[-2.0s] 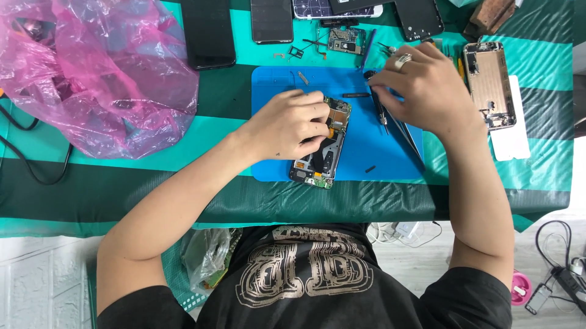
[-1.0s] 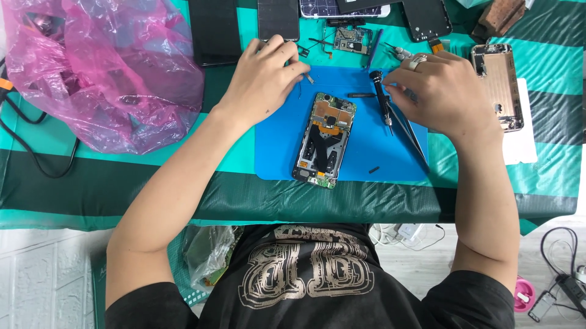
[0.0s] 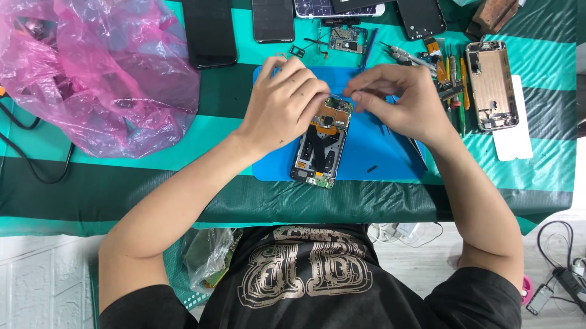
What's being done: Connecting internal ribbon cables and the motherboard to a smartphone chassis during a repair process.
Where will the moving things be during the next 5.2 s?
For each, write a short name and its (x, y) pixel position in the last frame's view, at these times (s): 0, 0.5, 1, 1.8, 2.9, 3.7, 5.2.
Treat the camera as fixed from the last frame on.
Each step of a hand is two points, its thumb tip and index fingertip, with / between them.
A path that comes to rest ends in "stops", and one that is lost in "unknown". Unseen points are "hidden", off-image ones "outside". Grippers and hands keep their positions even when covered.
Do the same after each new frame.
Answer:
small metal connector bracket: (325, 95) (339, 107) (338, 107) (341, 107) (341, 120) (328, 126) (331, 127)
left hand: (330, 90)/(324, 92) (329, 107)/(328, 113) (331, 105)/(331, 112) (335, 103)/(336, 112) (331, 132)/(329, 132) (327, 135)/(328, 114) (332, 140)/(335, 101)
right hand: (353, 98)/(349, 85) (343, 110)/(335, 100) (346, 110)/(343, 104) (349, 113)/(351, 101) (349, 116)/(346, 111) (341, 124)/(331, 117) (344, 127)/(340, 112)

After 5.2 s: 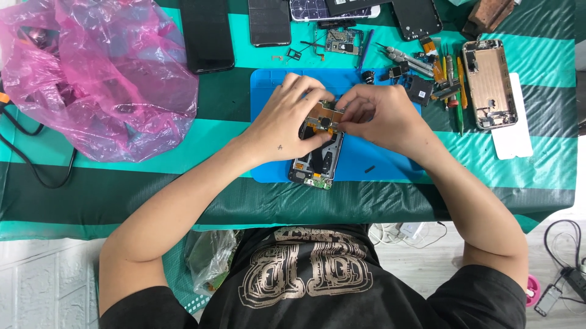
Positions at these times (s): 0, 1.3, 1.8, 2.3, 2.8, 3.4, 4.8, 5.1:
opened smartphone chassis with motherboard: (320, 143) (320, 144) (320, 144) (322, 143) (322, 135) (327, 119) (329, 111) (326, 108)
left hand: (330, 140)/(332, 102) (308, 196)/(337, 102) (309, 194)/(338, 96) (315, 193)/(341, 90) (313, 186)/(339, 84) (319, 174)/(349, 89) (312, 141)/(317, 54) (314, 142)/(315, 53)
right hand: (342, 128)/(337, 113) (345, 133)/(332, 123) (346, 132)/(333, 123) (341, 130)/(333, 116) (352, 114)/(337, 105) (345, 96)/(346, 97) (353, 104)/(348, 73) (351, 105)/(347, 72)

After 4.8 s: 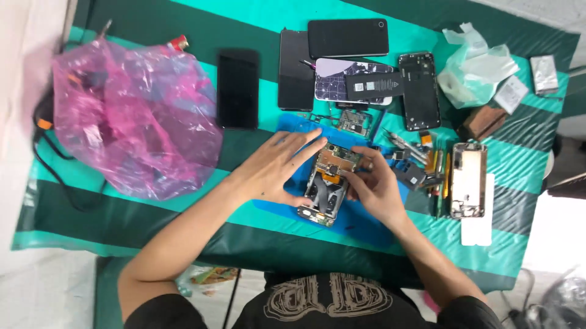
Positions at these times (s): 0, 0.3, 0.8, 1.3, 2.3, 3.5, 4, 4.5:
opened smartphone chassis with motherboard: (329, 184) (327, 181) (326, 180) (329, 179) (327, 178) (319, 175) stops
left hand: (309, 205)/(328, 140) (311, 207)/(327, 138) (308, 227)/(334, 149) (309, 218)/(340, 150) (306, 217)/(333, 149) (329, 178)/(326, 165) (322, 158)/(320, 161) (322, 158)/(320, 164)
right hand: (351, 177)/(352, 150) (349, 177)/(351, 148) (345, 173)/(345, 144) (351, 175)/(354, 144) (344, 188)/(357, 148) (334, 171)/(333, 164) (333, 171)/(332, 168) (342, 165)/(340, 165)

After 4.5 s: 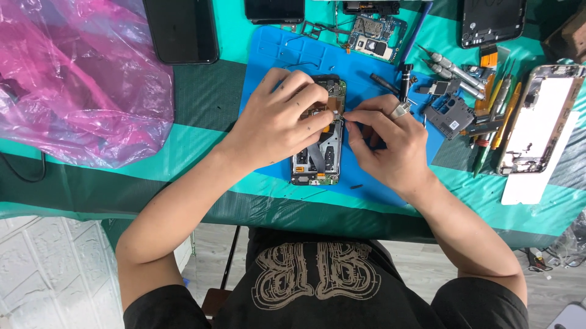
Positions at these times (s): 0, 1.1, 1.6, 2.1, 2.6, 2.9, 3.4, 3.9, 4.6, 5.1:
black precision screwdriver: (405, 89) (405, 89) (405, 89) (405, 89) (405, 89) (405, 89) (405, 89) (405, 89) (405, 89) (437, 92)
left hand: (322, 109)/(320, 120) (327, 117)/(325, 122) (329, 117)/(325, 121) (327, 118)/(323, 122) (324, 129)/(324, 123) (325, 130)/(323, 126) (333, 152)/(329, 125) (328, 163)/(330, 125) stops
right hand: (352, 118)/(349, 118) (351, 121)/(346, 115) (350, 122)/(345, 117) (352, 122)/(346, 123) (352, 126)/(343, 124) (351, 125)/(345, 126) (359, 118)/(352, 117) (365, 118)/(357, 120) (413, 104)/(425, 82) (426, 95)/(470, 50)

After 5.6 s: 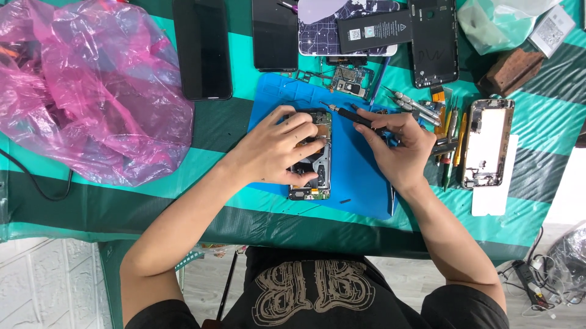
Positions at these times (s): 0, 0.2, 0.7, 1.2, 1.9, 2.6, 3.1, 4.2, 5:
black precision screwdriver: (357, 118) (358, 117) (364, 118) (355, 134) (353, 134) (364, 137) (357, 134) (334, 146) (327, 148)
left hand: (320, 173)/(317, 145) (319, 172)/(319, 145) (322, 162)/(318, 144) (314, 130)/(314, 125) (309, 125)/(307, 132) (327, 145)/(323, 140) (324, 147)/(320, 144) stops
right hand: (357, 125)/(372, 124) (359, 124)/(374, 123) (368, 124)/(387, 122) (364, 136)/(382, 134) (361, 136)/(380, 132) (363, 141)/(402, 113) (357, 142)/(383, 116) (334, 147)/(343, 133) (336, 143)/(343, 127)

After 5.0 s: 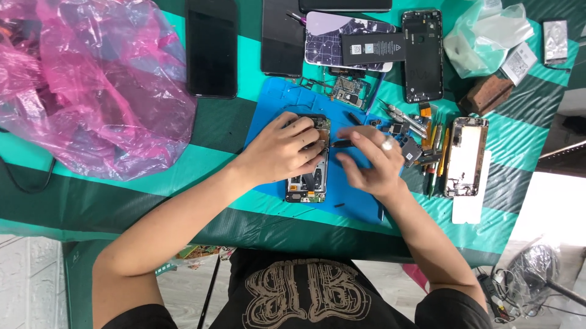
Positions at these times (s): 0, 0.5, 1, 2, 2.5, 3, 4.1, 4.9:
right hand: (338, 146)/(348, 130) (337, 145)/(343, 131) (331, 145)/(348, 130) (335, 145)/(342, 134) (334, 145)/(343, 136) (342, 143)/(345, 132) (334, 145)/(346, 135) (329, 147)/(337, 141)

